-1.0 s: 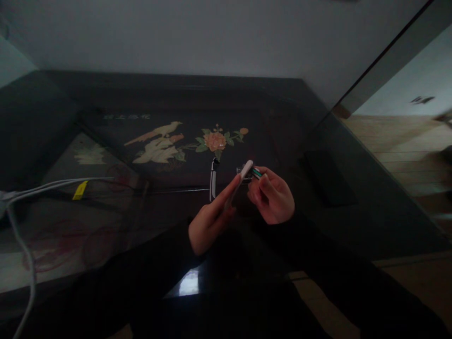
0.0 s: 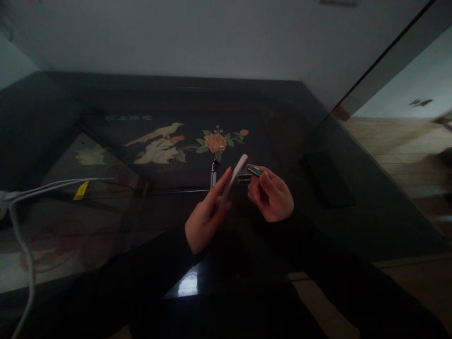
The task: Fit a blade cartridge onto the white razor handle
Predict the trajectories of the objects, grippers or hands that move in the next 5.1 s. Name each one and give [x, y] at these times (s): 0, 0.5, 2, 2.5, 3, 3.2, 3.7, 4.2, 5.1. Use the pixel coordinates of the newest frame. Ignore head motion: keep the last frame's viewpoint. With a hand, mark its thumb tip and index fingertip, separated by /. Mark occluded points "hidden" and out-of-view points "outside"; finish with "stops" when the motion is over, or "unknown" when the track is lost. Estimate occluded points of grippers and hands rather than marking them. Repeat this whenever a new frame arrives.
white toothbrush: [232, 180] [220, 176] [234, 194] [292, 161] [251, 174] [242, 184] [238, 196] [238, 202] [249, 180]
dark blade cartridge with green strip: [254, 170] [229, 195] hidden [240, 228] [227, 196] [226, 197] hidden hidden [218, 181]
left hand: [228, 203]/[224, 169] [225, 199]/[227, 181] [240, 224]/[239, 215] [244, 238]/[241, 229] [227, 199]/[225, 193] [229, 201]/[228, 193] [227, 199]/[228, 190] [227, 203]/[237, 198] [218, 187]/[224, 179]
right hand: [261, 171]/[247, 171] [230, 196]/[224, 192] [231, 203]/[224, 195] [290, 162]/[279, 170] [233, 195]/[236, 188] [228, 202]/[230, 193] [232, 199]/[231, 200] [239, 198]/[227, 195] [242, 184]/[235, 183]

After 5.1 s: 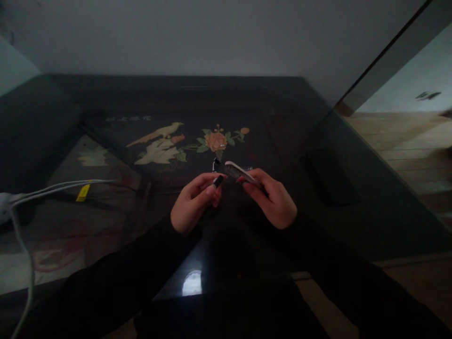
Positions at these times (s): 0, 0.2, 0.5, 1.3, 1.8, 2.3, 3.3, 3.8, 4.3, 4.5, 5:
white toothbrush: [250, 179] [241, 175] [232, 176] [232, 178] [233, 177] [231, 181] [230, 179] [224, 182] [229, 178] [229, 177] [224, 186]
dark blade cartridge with green strip: [218, 181] [212, 177] [202, 173] [209, 179] [208, 174] stops
left hand: [218, 186]/[224, 178] [212, 183]/[218, 172] [202, 179]/[208, 170] [215, 188]/[211, 171] [211, 180]/[212, 169] [211, 180]/[213, 167] [210, 180]/[209, 167] stops
right hand: [243, 184]/[236, 182] [243, 185]/[231, 172] [241, 191]/[227, 169] [243, 189]/[226, 173] [243, 187]/[227, 171] [239, 193]/[224, 175] [240, 192]/[225, 172] [239, 196]/[220, 175] [240, 193]/[223, 173] [240, 192]/[224, 172] [235, 204]/[219, 182]

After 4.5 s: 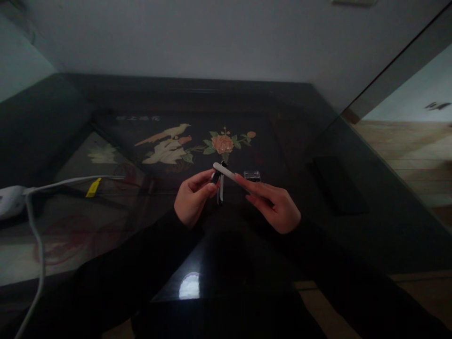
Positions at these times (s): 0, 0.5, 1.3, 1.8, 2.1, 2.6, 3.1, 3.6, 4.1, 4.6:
white toothbrush: [238, 181] [233, 190] [237, 185] [236, 187] [240, 183] [239, 183] [233, 191] [240, 181] [232, 190] [239, 182]
right hand: [249, 197]/[233, 176] [243, 209]/[229, 186] [245, 202]/[232, 179] [245, 205]/[231, 182] [246, 199]/[234, 177] [246, 200]/[233, 178] [244, 210]/[229, 187] [246, 199]/[234, 177] [242, 208]/[229, 186] [245, 200]/[234, 177]

